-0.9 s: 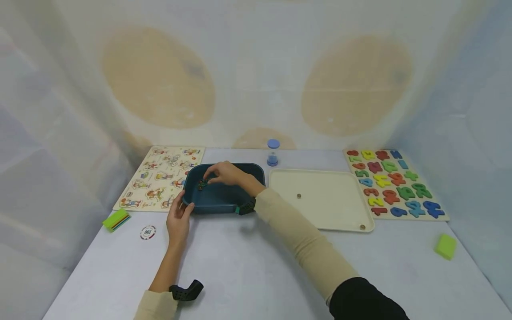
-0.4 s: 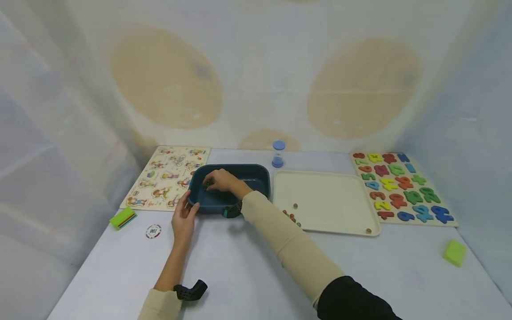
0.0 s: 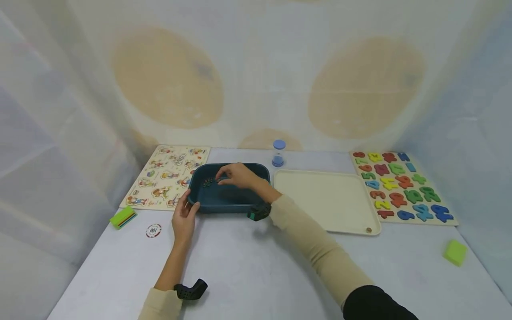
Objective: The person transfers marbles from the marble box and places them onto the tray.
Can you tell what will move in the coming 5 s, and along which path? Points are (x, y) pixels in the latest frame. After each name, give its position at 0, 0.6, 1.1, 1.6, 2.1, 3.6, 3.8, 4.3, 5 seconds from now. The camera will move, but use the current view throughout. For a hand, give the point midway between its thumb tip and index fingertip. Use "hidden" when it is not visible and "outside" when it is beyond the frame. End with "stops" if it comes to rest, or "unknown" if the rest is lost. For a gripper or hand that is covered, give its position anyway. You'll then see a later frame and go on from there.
brownish glass marble: (218, 181) (315, 194) (315, 193) (315, 193) (315, 193) hidden hidden hidden hidden
green glass marble: hidden hidden hidden hidden (212, 184) (307, 193) stops
right hand: (222, 183) (314, 191) (237, 172) (213, 180) (213, 183) (229, 173) (214, 179) (210, 183) (213, 184)

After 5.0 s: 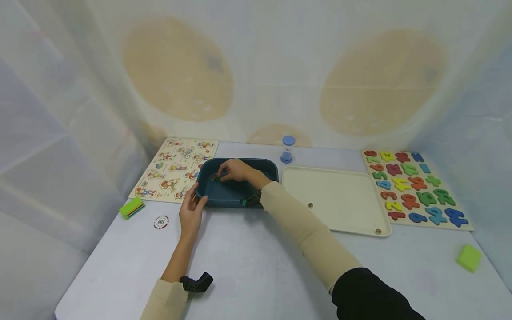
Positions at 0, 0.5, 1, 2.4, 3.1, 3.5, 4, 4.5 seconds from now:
green glass marble: (219, 178) (294, 170) (322, 197) (322, 197) hidden hidden hidden hidden
orange glass marble: hidden hidden hidden (216, 178) (268, 165) (334, 188) (331, 193) hidden
right hand: (221, 179) (290, 173) (322, 183) (217, 179) (269, 165) (335, 187) (320, 179) (260, 165)

